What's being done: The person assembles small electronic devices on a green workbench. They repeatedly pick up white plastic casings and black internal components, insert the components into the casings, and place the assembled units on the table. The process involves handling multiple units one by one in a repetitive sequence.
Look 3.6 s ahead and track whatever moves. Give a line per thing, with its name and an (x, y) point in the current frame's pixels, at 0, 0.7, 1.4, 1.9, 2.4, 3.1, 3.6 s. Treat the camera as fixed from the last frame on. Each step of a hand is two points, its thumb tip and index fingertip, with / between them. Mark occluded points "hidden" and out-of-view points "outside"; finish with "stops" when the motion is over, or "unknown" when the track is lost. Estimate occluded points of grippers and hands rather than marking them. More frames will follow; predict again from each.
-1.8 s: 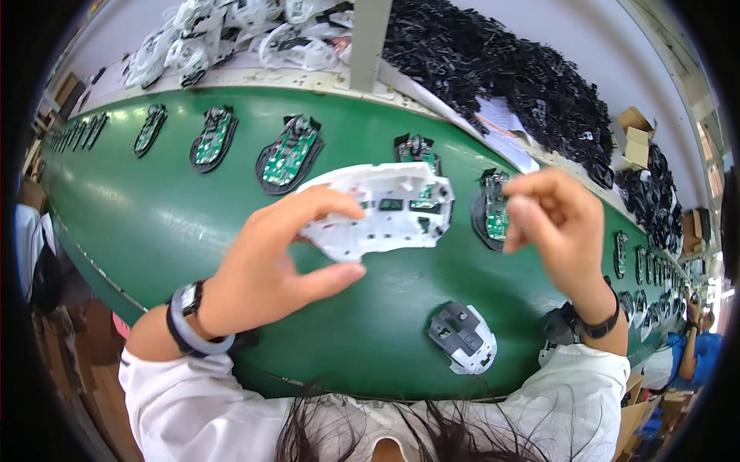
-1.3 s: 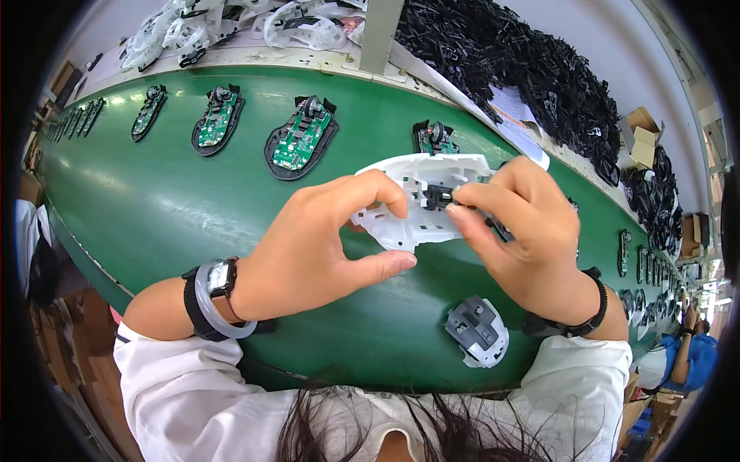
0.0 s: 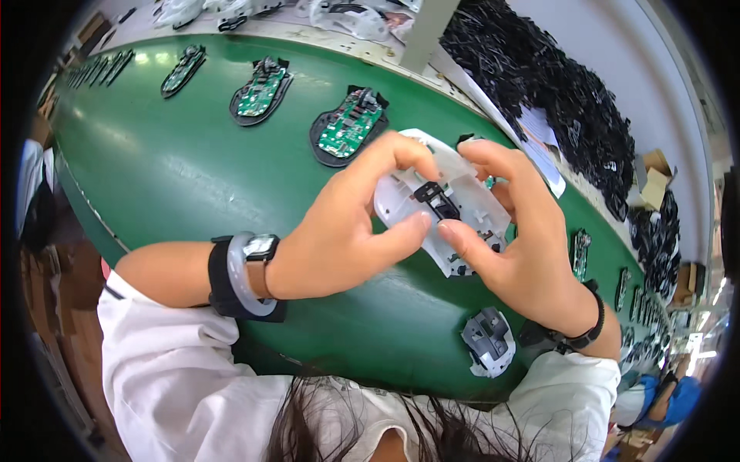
white mouse casing with grey top: (442, 206) (426, 210) (279, 231) (265, 293) (291, 300) (119, 240) (128, 234)
black plastic bracket: (437, 201) (421, 212) (285, 240) (274, 302) (299, 305) (122, 239) (133, 231)
black plastic bracket: hidden hidden hidden hidden (91, 260) (91, 260) (166, 173)
left hand: (416, 225)/(423, 178) (418, 212)/(437, 175) (268, 248)/(271, 194) (251, 296)/(270, 269) (273, 289)/(308, 275) (122, 235)/(133, 213) (129, 230)/(141, 210)
right hand: (452, 225)/(465, 149) (427, 231)/(431, 189) unknown

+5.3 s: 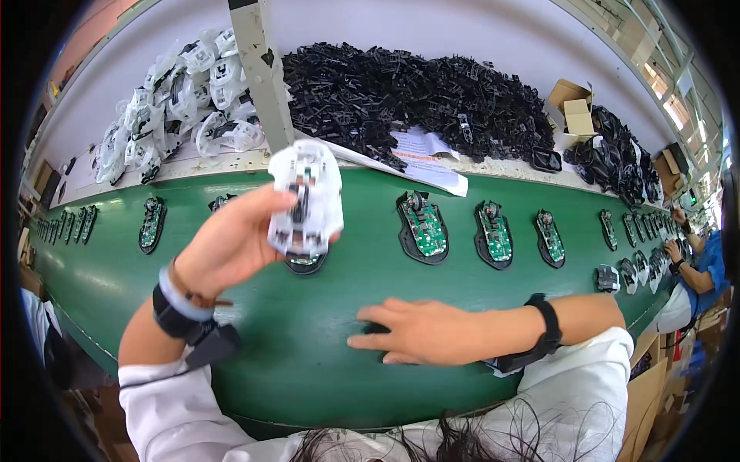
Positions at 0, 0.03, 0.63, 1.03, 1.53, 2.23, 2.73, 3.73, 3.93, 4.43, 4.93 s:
white mouse casing with grey top: (305, 200) (311, 210) (310, 272) (324, 278) (309, 274) (311, 282) (308, 279) (290, 269) (296, 271) (291, 277) (300, 286)
black plastic bracket: (375, 330) (380, 331) (394, 326) (404, 321) (417, 316) (417, 316) (417, 316) hidden hidden hidden hidden
small black plastic part: hidden hidden (411, 271) (343, 242) (382, 186) (410, 146) hidden hidden hidden hidden hidden
black side-button piece: hidden hidden hidden hidden hidden hidden hidden (294, 270) (302, 270) (298, 274) (309, 299)
left hand: (300, 187)/(325, 175) (298, 205)/(326, 190) (318, 306)/(321, 247) (333, 306)/(332, 254) (316, 302)/(303, 249) (320, 314)/(304, 259) (316, 315)/(298, 249) (306, 292)/(292, 248) (308, 289)/(298, 252) (307, 298)/(302, 259) (308, 314)/(287, 241)
right hand: (398, 333)/(370, 316) (392, 345)/(362, 332) (408, 278)/(406, 271) (382, 229)/(377, 222) (389, 297)/(382, 273) (415, 154)/(421, 136) (409, 129)/(407, 121) (324, 293)/(308, 274) (329, 307)/(305, 281) (339, 316)/(304, 275) (314, 317)/(309, 262)

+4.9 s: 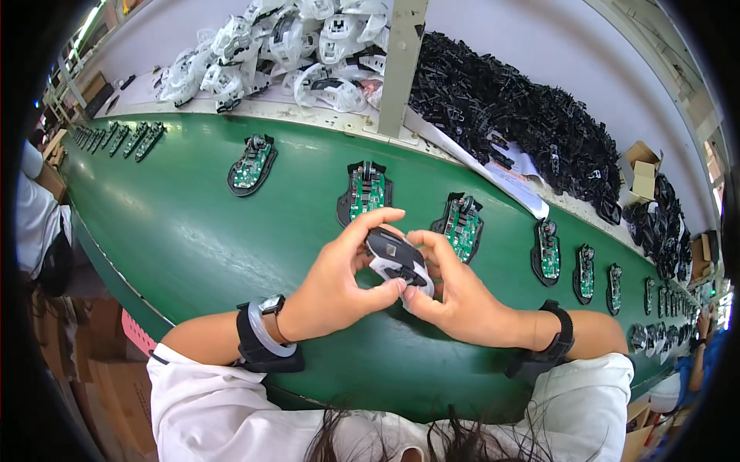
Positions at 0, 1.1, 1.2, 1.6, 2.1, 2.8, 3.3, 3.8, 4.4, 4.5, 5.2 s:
white mouse casing with grey top: (399, 261) (486, 356) stops
white mouse casing with grey top: hidden (308, 77) (281, 52) (375, 227) (395, 251) (386, 255) (375, 280) (373, 249) (378, 233) (390, 240) (372, 231)
black plastic bracket: hidden (539, 315) (537, 306) (501, 246) (402, 253) (390, 254) (386, 275) hidden hidden hidden hidden
black side-button piece: hidden hidden hidden hidden hidden hidden hidden hidden hidden (488, 135) (401, 235)
left hand: (404, 291)/(401, 214) (300, 69)/(310, 57) (263, 45)/(269, 35) (356, 232)/(375, 208) (392, 270)/(401, 212) (380, 263)/(395, 223) (379, 279)/(399, 245) (364, 246)/(395, 226) (372, 262)/(388, 222) (386, 278)/(394, 221) (378, 265)/(376, 205)
right hand: (403, 295)/(409, 241) (537, 320)/(530, 310) (535, 314)/(526, 303) (493, 256)/(488, 235) (421, 260)/(428, 251) (424, 277)/(419, 253) (427, 304)/(413, 285) (543, 150)/(547, 136) (494, 144)/(494, 134) (494, 143)/(490, 132) (405, 246)/(411, 231)

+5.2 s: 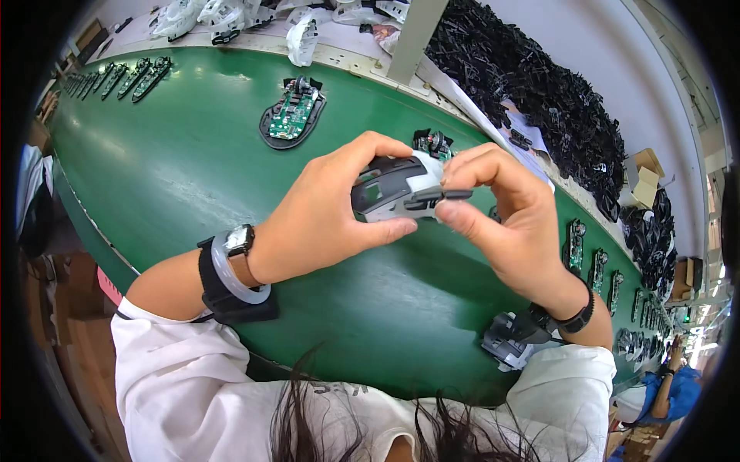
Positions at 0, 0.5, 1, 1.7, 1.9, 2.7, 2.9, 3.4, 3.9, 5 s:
white mouse casing with grey top: (399, 188) (388, 208) (402, 207) (394, 186) (400, 203) (451, 322) stops
white mouse casing with grey top: (303, 40) (303, 40) (303, 40) (303, 40) (303, 40) (303, 40) (291, 33) (302, 56) (402, 186) (389, 197)
black side-button piece: (439, 198) (421, 237) (429, 219) (406, 196) (405, 226) hidden hidden hidden hidden hidden
black plastic bracket: hidden hidden hidden hidden hidden hidden hidden hidden (542, 155) (398, 197)
left hand: (403, 228)/(409, 158) (389, 225)/(400, 174) (411, 257)/(418, 178) (396, 217)/(382, 143) (394, 238)/(392, 160) (354, 160)/(390, 106) (290, 37)/outside (282, 60)/(290, 34) (380, 201)/(427, 212) (384, 209)/(401, 159)
right hand: (443, 210)/(453, 194) (420, 255)/(433, 229) (432, 225)/(446, 207) (420, 218)/(419, 162) (406, 242)/(416, 169) (502, 154)/(504, 134) (552, 129)/(561, 123) (564, 146)/(568, 139) (543, 154)/(540, 145) (425, 234)/(426, 209)

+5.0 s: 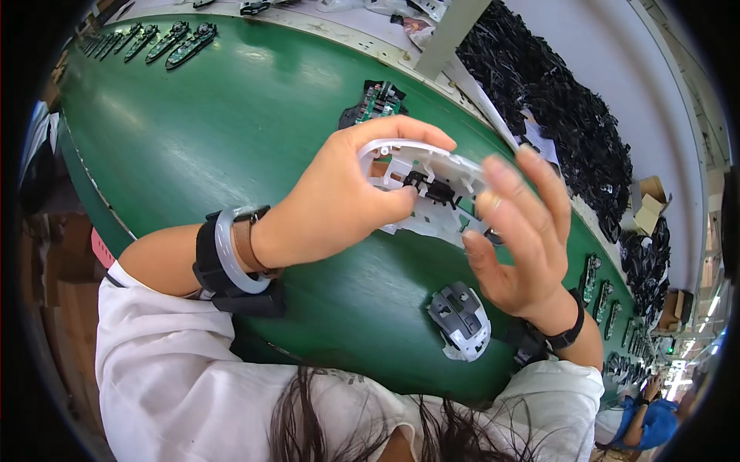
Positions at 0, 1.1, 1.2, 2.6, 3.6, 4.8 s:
white mouse casing with grey top: (425, 188) (408, 190) (410, 189) (418, 195) (411, 175) (459, 313)
left hand: (419, 200)/(440, 153) (407, 196)/(434, 174) (409, 198)/(437, 176) (415, 248)/(424, 176) (413, 216)/(417, 120) outside
right hand: (457, 229)/(467, 204) (517, 124)/(518, 112) (520, 116)/(521, 105) (467, 225)/(466, 227) (431, 225)/(447, 144) (571, 202)/(575, 203)

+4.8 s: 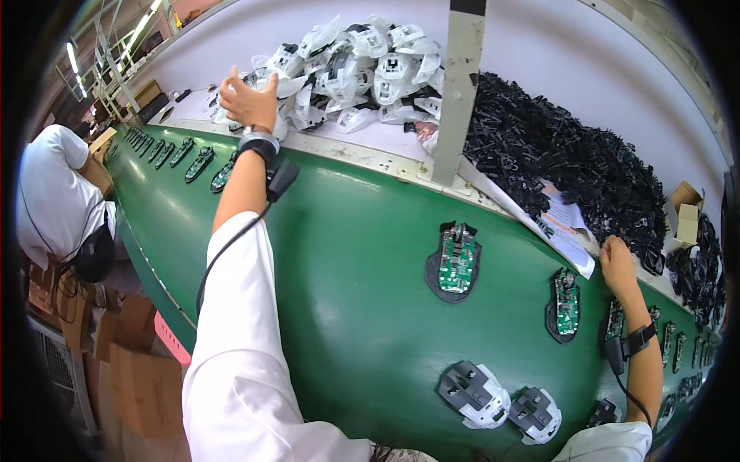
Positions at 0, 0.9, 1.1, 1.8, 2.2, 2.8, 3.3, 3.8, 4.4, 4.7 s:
white mouse casing with grey top: hidden (339, 107) (352, 200) (361, 240) (374, 284) (417, 284) (430, 295) (427, 295) stops
black plastic bracket: hidden hidden hidden hidden (586, 227) (512, 292) (440, 297) (436, 296) (425, 298) (424, 297)
left hand: (276, 78)/(237, 70) (315, 108)/(322, 90) (357, 187)/(373, 186) (349, 282)/(370, 245) (355, 293)/(371, 238) (422, 292)/(426, 263) (423, 306)/(436, 250) (429, 306)/(443, 258) (424, 307)/(436, 262) (432, 309)/(441, 265)
right hand: (604, 251)/(607, 251) (601, 248)/(606, 244) (594, 244)/(597, 240) (599, 248)/(599, 243) (591, 232)/(592, 222) (519, 274)/(521, 249) (461, 304)/(451, 275) (453, 304)/(443, 275) (448, 307)/(435, 283) (448, 311)/(431, 286)

